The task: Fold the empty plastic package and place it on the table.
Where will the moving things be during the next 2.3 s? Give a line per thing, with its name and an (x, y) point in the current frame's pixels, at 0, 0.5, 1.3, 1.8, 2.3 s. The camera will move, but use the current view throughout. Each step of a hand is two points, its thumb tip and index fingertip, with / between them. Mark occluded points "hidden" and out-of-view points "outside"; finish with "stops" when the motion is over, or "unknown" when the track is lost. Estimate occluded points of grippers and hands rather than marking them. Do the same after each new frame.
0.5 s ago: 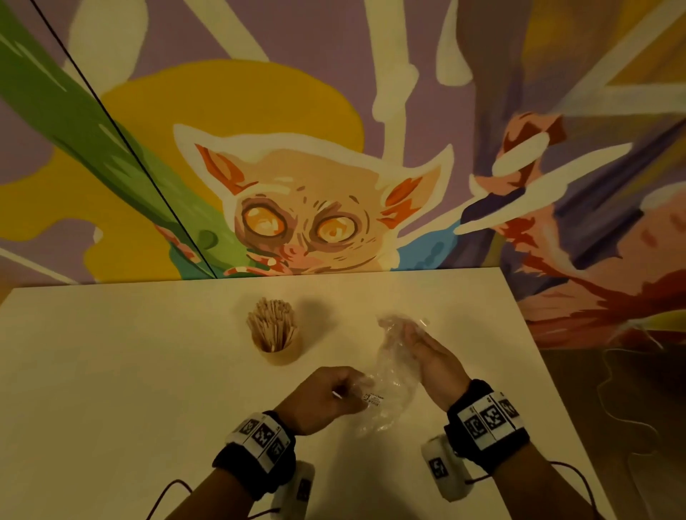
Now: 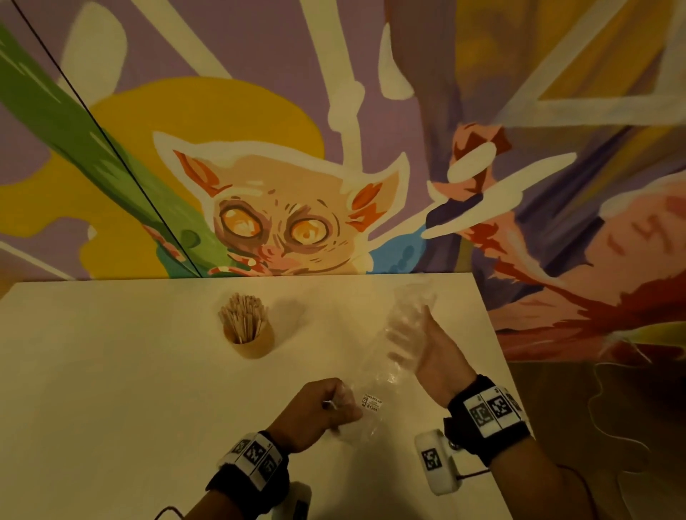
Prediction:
clear plastic package: (386, 367) (391, 380) (387, 394) (392, 398) (390, 400)
left hand: (362, 414)/(340, 413) (381, 390)/(382, 378) (349, 362)/(378, 370) (384, 399)/(380, 376) (385, 418)/(364, 384)
right hand: (419, 309)/(398, 307) (405, 359)/(393, 360) (408, 347)/(398, 363) (398, 372)/(398, 367) (400, 393)/(405, 373)

